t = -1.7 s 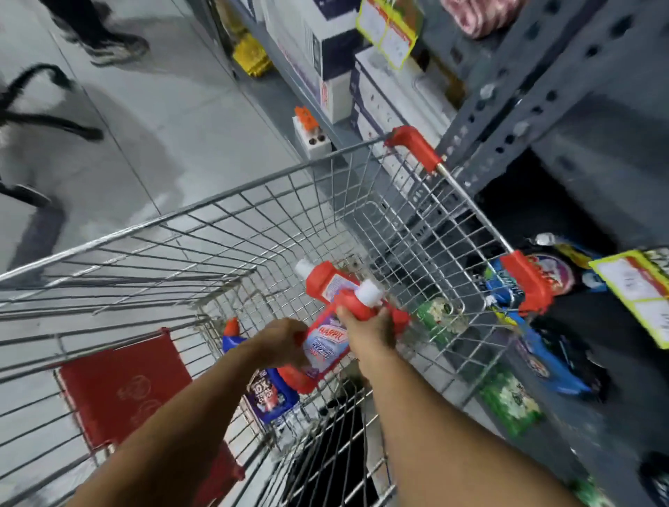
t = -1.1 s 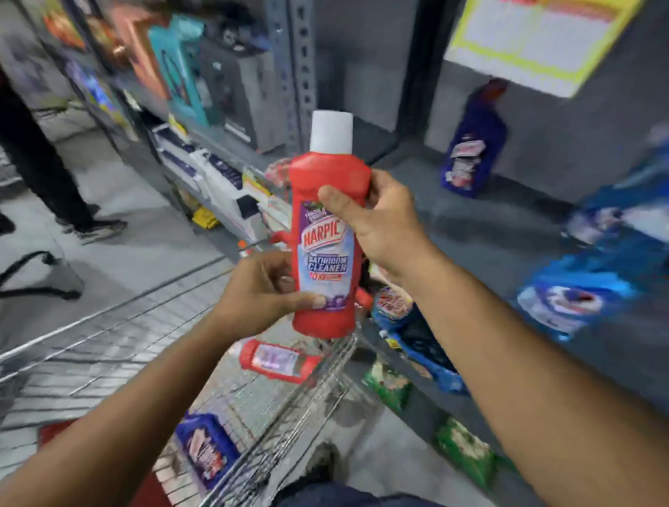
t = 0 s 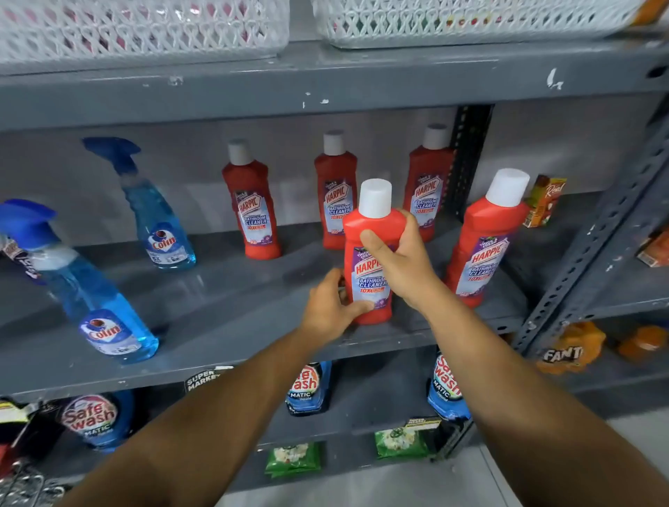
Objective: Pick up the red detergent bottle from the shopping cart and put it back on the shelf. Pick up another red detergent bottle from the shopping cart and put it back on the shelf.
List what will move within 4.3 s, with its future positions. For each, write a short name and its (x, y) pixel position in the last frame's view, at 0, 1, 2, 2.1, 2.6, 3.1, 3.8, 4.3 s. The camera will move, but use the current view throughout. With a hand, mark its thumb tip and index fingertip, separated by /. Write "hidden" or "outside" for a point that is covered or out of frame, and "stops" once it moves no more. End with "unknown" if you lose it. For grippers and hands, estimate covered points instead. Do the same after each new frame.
red Harpic bottle with white cap: outside outside outside outside outside outside (278, 272) (284, 291)
left hand: (375, 304)/(356, 277) outside outside outside outside outside (268, 328)/(269, 292) (152, 378)/(156, 350)
right hand: (360, 235)/(382, 211) outside outside outside outside outside (254, 272)/(270, 243) (302, 295)/(318, 263)

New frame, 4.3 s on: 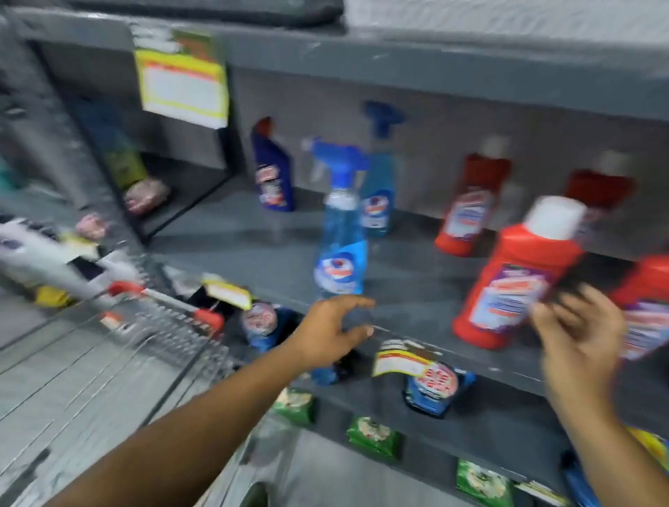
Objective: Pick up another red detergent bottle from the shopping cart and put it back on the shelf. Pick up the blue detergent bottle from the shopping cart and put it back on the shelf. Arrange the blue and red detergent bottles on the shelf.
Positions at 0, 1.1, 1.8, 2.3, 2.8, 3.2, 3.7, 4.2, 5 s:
dark blue Harpic bottle with orange-red cap: hidden outside (43, 482) (111, 304) (259, 232) (264, 232) (251, 229) (229, 221) (223, 227)
left hand: (370, 329)/(371, 305) outside outside/(66, 504) (124, 365)/(118, 347) (254, 271)/(251, 255) (252, 275)/(257, 248) (241, 269)/(244, 247) (220, 263)/(223, 241) (326, 284)/(333, 256)
right hand: (536, 315)/(574, 292) outside (33, 474)/(37, 464) (124, 301)/(114, 277) (261, 230)/(272, 201) (261, 231)/(293, 200) (249, 225)/(261, 200) (226, 221)/(243, 192) (352, 281)/(354, 257)

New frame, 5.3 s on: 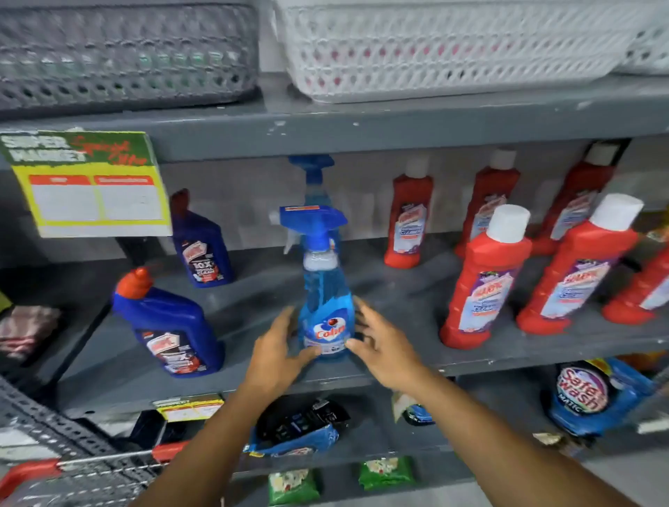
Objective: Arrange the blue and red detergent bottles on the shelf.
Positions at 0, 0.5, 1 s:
red Harpic bottle with white cap: (487, 282) (462, 284) (439, 287)
left hand: (321, 350)/(301, 309) (462, 338)/(448, 308) (443, 360)/(440, 359)
right hand: (346, 342)/(347, 300) (470, 336)/(473, 299) (525, 342)/(535, 312)

